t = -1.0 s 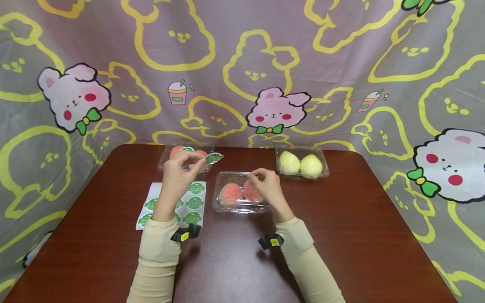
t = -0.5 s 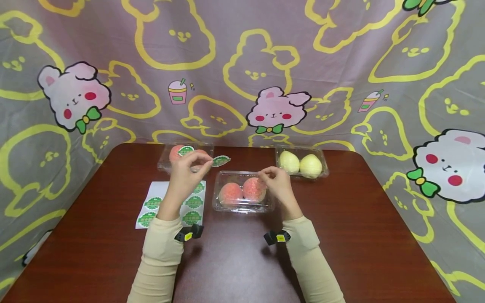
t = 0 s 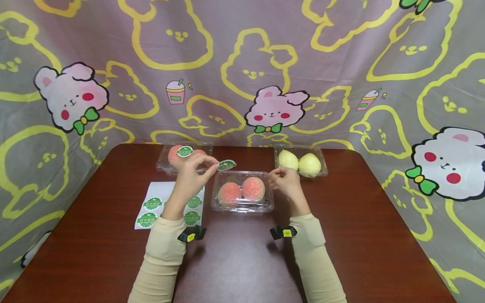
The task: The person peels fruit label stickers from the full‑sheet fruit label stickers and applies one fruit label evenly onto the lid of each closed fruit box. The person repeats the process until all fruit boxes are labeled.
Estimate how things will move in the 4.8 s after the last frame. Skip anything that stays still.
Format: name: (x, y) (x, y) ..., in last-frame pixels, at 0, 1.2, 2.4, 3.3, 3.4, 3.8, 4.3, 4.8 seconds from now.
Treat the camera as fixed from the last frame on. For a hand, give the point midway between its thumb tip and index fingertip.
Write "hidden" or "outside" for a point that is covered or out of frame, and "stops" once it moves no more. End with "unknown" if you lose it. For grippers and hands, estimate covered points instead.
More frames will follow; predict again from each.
round green fruit label sticker: (226, 165) (244, 179) (244, 183) stops
left hand: (218, 165) (237, 178) (238, 181) stops
right hand: (270, 175) (271, 186) stops

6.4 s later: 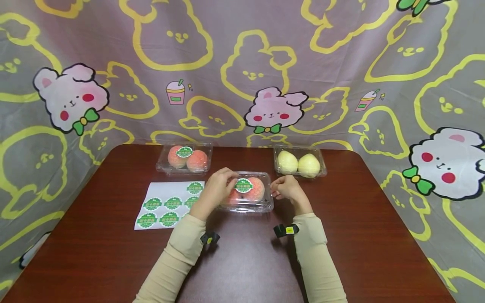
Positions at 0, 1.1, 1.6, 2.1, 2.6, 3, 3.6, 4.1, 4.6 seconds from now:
left hand: (237, 180) (250, 192) (251, 197) (249, 197) (240, 194) (235, 193) (230, 186) (216, 183) (210, 190)

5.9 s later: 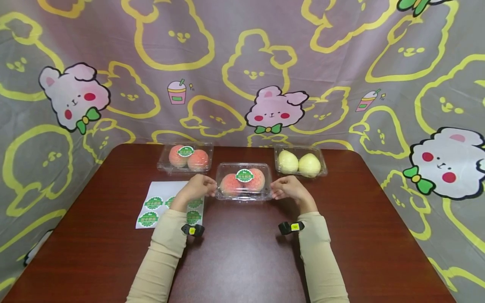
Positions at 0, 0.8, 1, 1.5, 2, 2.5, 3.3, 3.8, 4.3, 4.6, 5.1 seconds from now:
round green fruit label sticker: (245, 176) (245, 175) (244, 174) (245, 172) (246, 169) (245, 165) (245, 159) (245, 155) stops
clear plastic box of two peaches: (243, 183) (244, 181) (244, 180) (244, 178) (244, 175) (244, 172) (244, 166) (244, 162) stops
left hand: (215, 187) (218, 193) (218, 191) (219, 188) (220, 185) (223, 182) (221, 176) (222, 171) stops
right hand: (271, 188) (270, 196) (269, 194) (269, 192) (269, 189) (268, 184) (267, 177) (267, 173) (266, 170) (267, 170) (272, 171)

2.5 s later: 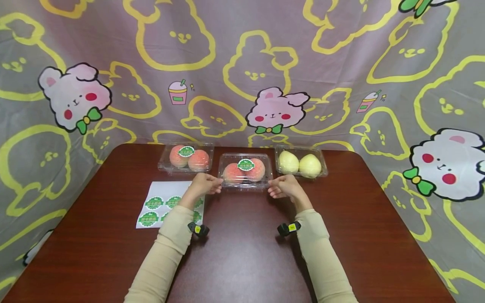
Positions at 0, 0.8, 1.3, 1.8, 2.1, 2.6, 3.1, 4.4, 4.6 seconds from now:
round green fruit label sticker: (246, 165) (246, 159) (246, 155) stops
clear plastic box of two peaches: (245, 172) (245, 166) (244, 162) stops
left hand: (223, 182) (221, 176) (222, 171) (224, 167) (222, 168) (223, 169) (224, 174) (230, 175) (231, 176)
right hand: (269, 185) (268, 178) (267, 173) (267, 170) (267, 170) (272, 172) (283, 170) (320, 171) (325, 173)

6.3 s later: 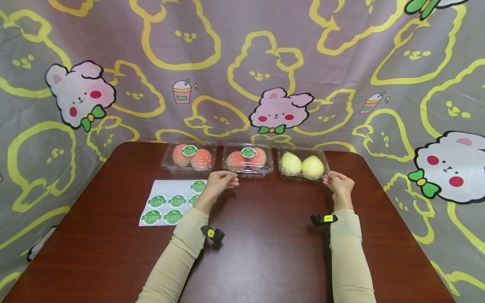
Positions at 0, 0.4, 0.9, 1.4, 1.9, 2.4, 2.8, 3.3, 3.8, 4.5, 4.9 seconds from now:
clear plastic box of two yellow pears: (303, 165) (304, 167) (305, 171) (304, 172) (304, 172) (304, 173) (306, 180) (307, 184) (307, 185) (307, 185) (306, 189)
left hand: (235, 175) (238, 175) (238, 175) (239, 175) (240, 176) (243, 179) (247, 181) (260, 191) (276, 186) (282, 188) (280, 193)
right hand: (329, 173) (329, 176) (331, 182) (332, 177) (329, 176) (329, 178) (331, 183) (333, 186) (334, 182) (332, 183) (331, 187)

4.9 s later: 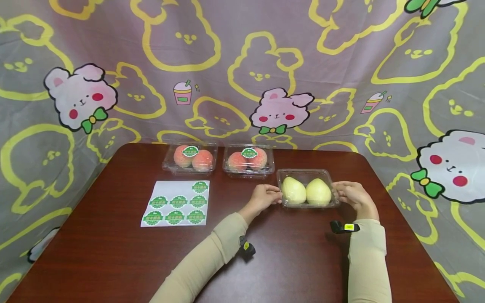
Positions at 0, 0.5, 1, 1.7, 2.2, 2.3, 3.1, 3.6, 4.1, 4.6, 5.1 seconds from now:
clear plastic box of two yellow pears: (307, 189) (305, 192) (302, 194) (294, 196) (288, 198) (287, 198) (279, 199) (274, 199) (270, 200) (266, 199) (261, 198)
left hand: (282, 193) (280, 194) (276, 195) (268, 198) (261, 199) (259, 199) (250, 200) (245, 199) (241, 199) (237, 198) (232, 197)
right hand: (333, 187) (333, 190) (328, 192) (321, 195) (315, 197) (314, 198) (307, 200) (303, 201) (299, 201) (294, 200) (290, 199)

